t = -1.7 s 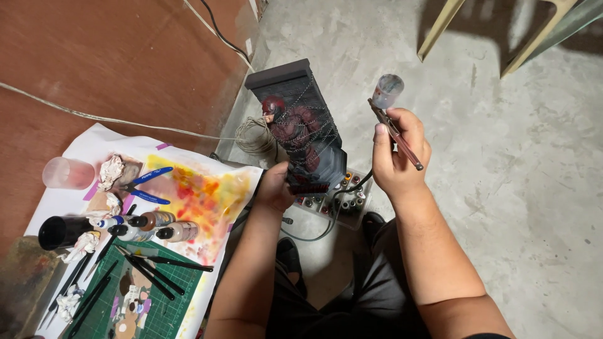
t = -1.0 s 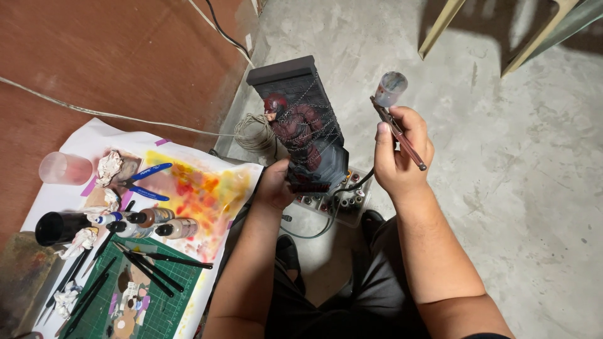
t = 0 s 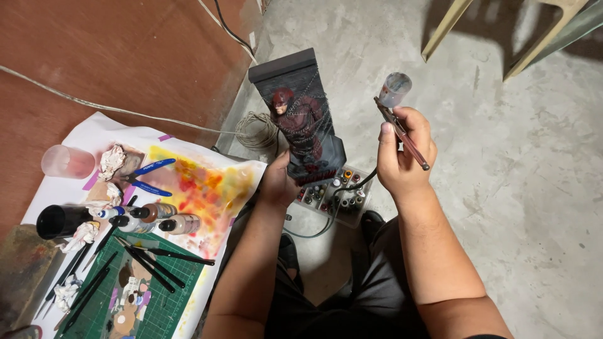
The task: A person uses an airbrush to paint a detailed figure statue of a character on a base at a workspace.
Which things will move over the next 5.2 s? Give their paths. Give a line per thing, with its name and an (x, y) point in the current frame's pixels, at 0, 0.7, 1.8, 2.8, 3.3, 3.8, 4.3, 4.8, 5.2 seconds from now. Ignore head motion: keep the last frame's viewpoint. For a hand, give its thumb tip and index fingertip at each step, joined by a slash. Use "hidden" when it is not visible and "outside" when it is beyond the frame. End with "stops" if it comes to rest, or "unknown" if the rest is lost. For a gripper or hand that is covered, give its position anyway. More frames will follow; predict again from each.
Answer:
red masked figure statue on gray wall base: (301, 120) (280, 118) (282, 119) (306, 121) (326, 127) (331, 129) stops
red airbrush with paint cup: (399, 130) (392, 130) (392, 130) (388, 152) (368, 177) (363, 177) (361, 174) stops
left hand: (297, 146)/(308, 139) (276, 151)/(279, 146) (275, 156)/(275, 152) (289, 156)/(291, 151) (305, 160)/(309, 156) stops
right hand: (392, 123)/(398, 112) (384, 123)/(389, 112) (385, 123)/(390, 113) (377, 147)/(384, 135) (358, 171)/(363, 160) (352, 170)/(358, 161) stops

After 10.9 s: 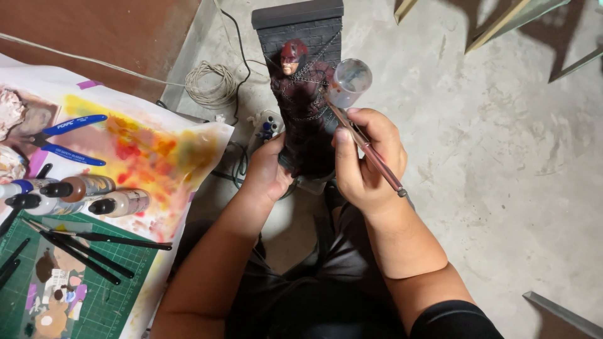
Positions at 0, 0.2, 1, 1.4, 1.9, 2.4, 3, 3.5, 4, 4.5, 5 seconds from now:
red masked figure statue on gray wall base: (303, 89) (304, 91) (285, 90) (289, 89) stops
red airbrush with paint cup: (360, 139) (361, 140) (352, 133) stops
left hand: (293, 129)/(299, 127) (287, 130)/(294, 125) (258, 132)/(257, 126) (260, 131)/(258, 123) (260, 129)/(257, 121) (260, 129)/(256, 120) (260, 128)/(254, 120) (253, 129)/(246, 119) stops

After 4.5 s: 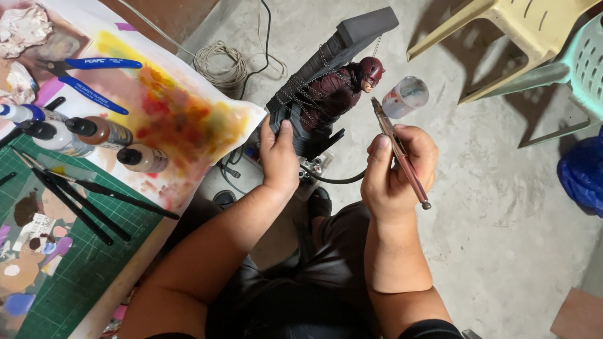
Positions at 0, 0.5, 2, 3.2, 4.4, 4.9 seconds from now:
red masked figure statue on gray wall base: (325, 89) (326, 88) (327, 89) (327, 89) (305, 73) (304, 75)
left hand: (281, 123)/(274, 113) (281, 123)/(275, 113) (281, 120)/(269, 108) (280, 120)/(267, 107) (281, 109)/(285, 107) (282, 115)/(287, 114)
right hand: (389, 137)/(398, 132) (391, 138)/(400, 132) (392, 136)/(401, 128) (389, 133)/(398, 128) (402, 135)/(413, 127) (401, 133)/(411, 123)

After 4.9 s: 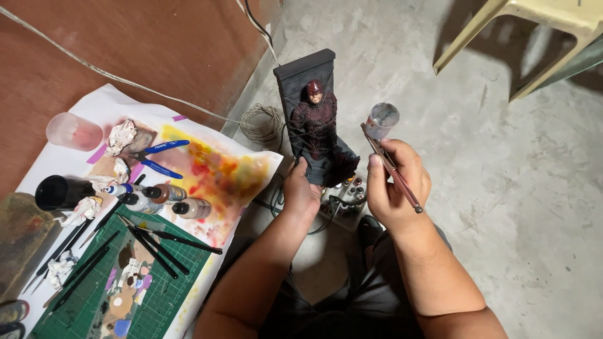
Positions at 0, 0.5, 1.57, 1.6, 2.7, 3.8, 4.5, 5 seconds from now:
red masked figure statue on gray wall base: (314, 119) (307, 120) (316, 121) (317, 122) (332, 126) (332, 125) (335, 127) (339, 127)
red airbrush with paint cup: (388, 162) (373, 160) (376, 154) (375, 154) (382, 155) stops
left hand: (301, 155)/(306, 154) (295, 160)/(297, 156) (302, 159)/(301, 155) (303, 159)/(302, 155) (311, 165)/(307, 158) (311, 164)/(306, 158) (315, 163)/(316, 156) (318, 163)/(321, 156)
right hand: (381, 153)/(385, 143) (364, 153)/(368, 143) (371, 147)/(375, 139) (370, 147)/(375, 139) (375, 148)/(381, 142) stops

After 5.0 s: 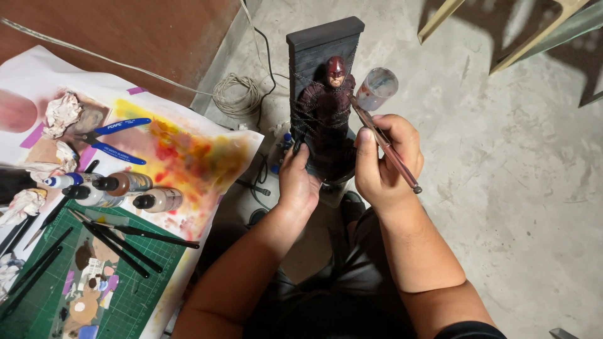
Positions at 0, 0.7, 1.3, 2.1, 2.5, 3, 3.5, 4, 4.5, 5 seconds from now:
red masked figure statue on gray wall base: (325, 102) (325, 102) (315, 95) (330, 102) (330, 102) (330, 102) (329, 101) (301, 91) (303, 88) (319, 67)
red airbrush with paint cup: (381, 138) (379, 138) (381, 137) (384, 147) (383, 147) (380, 147) (382, 145) (376, 138) (384, 137) (483, 123)
left hand: (303, 142)/(305, 134) (302, 142)/(305, 134) (294, 138)/(295, 131) (307, 139)/(313, 132) (308, 140)/(313, 132) (308, 140)/(313, 132) (305, 138)/(309, 130) (285, 132)/(282, 126) (283, 127)/(283, 122) (296, 120)/(303, 110)
right hand: (371, 129)/(378, 121) (370, 129)/(377, 123) (373, 128)/(381, 118) (370, 132)/(378, 121) (371, 131)/(379, 124) (368, 131)/(377, 126) (369, 131)/(378, 121) (367, 129)/(374, 119) (375, 128)/(384, 115) (481, 113)/(496, 99)

